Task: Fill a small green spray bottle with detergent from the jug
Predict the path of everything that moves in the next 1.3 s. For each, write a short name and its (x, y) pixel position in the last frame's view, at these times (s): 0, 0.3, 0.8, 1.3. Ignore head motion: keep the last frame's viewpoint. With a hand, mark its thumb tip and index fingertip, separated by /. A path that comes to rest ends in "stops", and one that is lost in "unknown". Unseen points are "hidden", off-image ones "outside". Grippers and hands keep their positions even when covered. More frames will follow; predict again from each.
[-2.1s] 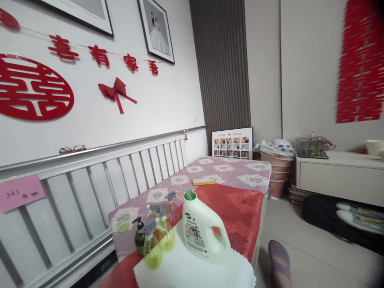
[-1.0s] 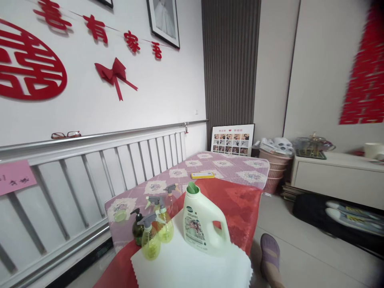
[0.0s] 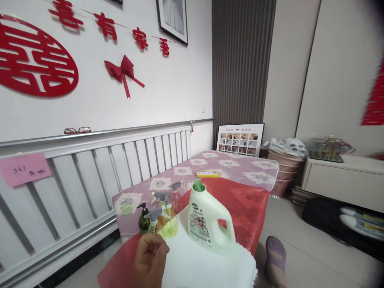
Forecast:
right hand: (243, 247)/(237, 233) (192, 254)/(201, 274) (201, 196)/(201, 220) (198, 205)/(199, 225)

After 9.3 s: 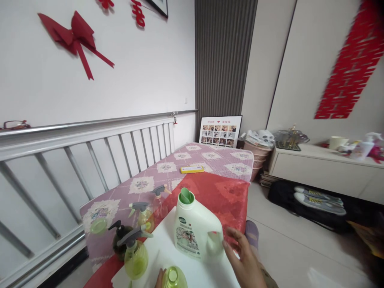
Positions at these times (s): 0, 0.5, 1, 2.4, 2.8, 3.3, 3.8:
pale green detergent jug: (195, 229) (193, 228) (213, 244) (221, 284) (221, 283) stops
right hand: (222, 241)/(224, 231) (206, 226)/(203, 220) (216, 230)/(214, 222) (233, 282)/(227, 271) (229, 286)/(225, 266) (229, 284)/(226, 266) (232, 280)/(229, 265)

